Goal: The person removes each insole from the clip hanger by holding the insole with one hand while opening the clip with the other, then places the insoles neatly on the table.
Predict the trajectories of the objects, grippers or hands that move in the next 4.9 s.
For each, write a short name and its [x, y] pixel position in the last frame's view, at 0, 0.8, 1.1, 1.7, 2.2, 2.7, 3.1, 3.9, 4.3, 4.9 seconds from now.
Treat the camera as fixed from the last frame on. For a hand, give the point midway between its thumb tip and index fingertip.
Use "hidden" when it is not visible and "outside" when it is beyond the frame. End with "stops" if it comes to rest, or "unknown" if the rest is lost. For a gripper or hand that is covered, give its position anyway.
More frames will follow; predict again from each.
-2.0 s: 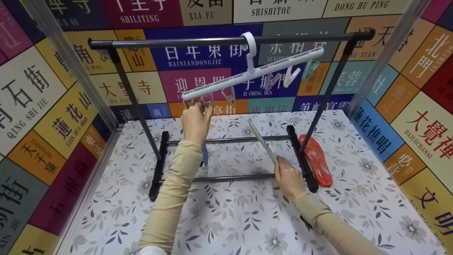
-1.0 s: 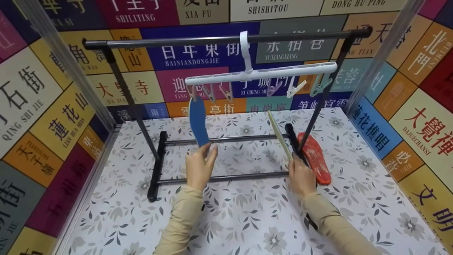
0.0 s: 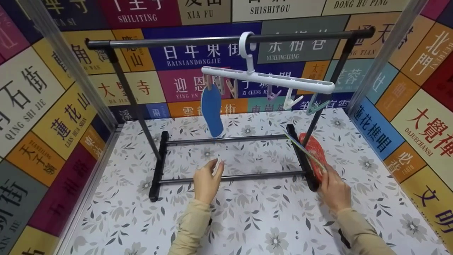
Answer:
blue insole with pale green underside: [306, 152] [341, 160] [343, 159] [337, 155] [331, 152] [331, 151] [331, 152] [334, 157] stops
left hand: [225, 157] [222, 158] [221, 158] [219, 159] [218, 160] [217, 160] [218, 160] [215, 160] [206, 159] [192, 140]
right hand: [329, 165] [364, 175] [364, 174] [350, 169] [341, 162] [343, 164] [340, 165] [313, 157] [292, 158] [258, 162]

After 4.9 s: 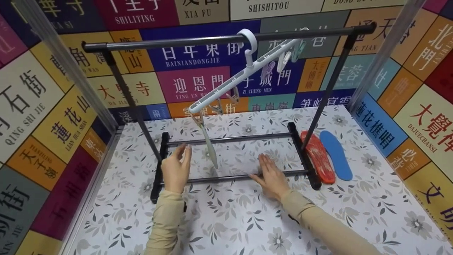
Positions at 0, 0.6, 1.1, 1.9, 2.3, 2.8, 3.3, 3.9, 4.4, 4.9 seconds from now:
blue insole with pale green underside: [210, 145] [210, 145] [210, 145] [205, 143] [203, 143] [206, 142] [214, 150] [237, 152] [249, 154] [256, 153]
left hand: [193, 141] [188, 125] [197, 115] [203, 109] [203, 110] [200, 109] [198, 109] [199, 109] [209, 120] [221, 135]
right hand: [260, 162] [229, 161] [218, 158] [218, 154] [218, 156] [226, 158] [241, 160] [264, 164] [275, 168] [280, 168]

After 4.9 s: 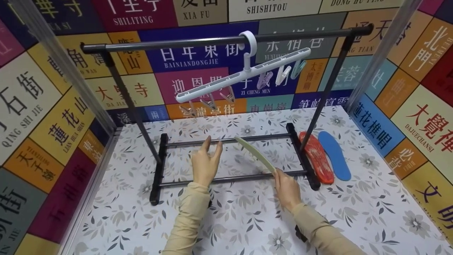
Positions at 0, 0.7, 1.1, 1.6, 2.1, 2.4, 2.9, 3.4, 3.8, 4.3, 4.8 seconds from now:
blue insole with pale green underside: [256, 154] [267, 155] [283, 154] [307, 152] [323, 156] [329, 159] [342, 153] [343, 146] [336, 147] [332, 149] [332, 150]
left hand: [220, 136] [229, 147] [226, 151] [219, 150] [215, 153] [214, 156] [216, 162] [212, 163] stops
right hand: [279, 169] [290, 170] [306, 171] [330, 170] [348, 173] [356, 175] [366, 171] [361, 160] [351, 160] [343, 167] [341, 165]

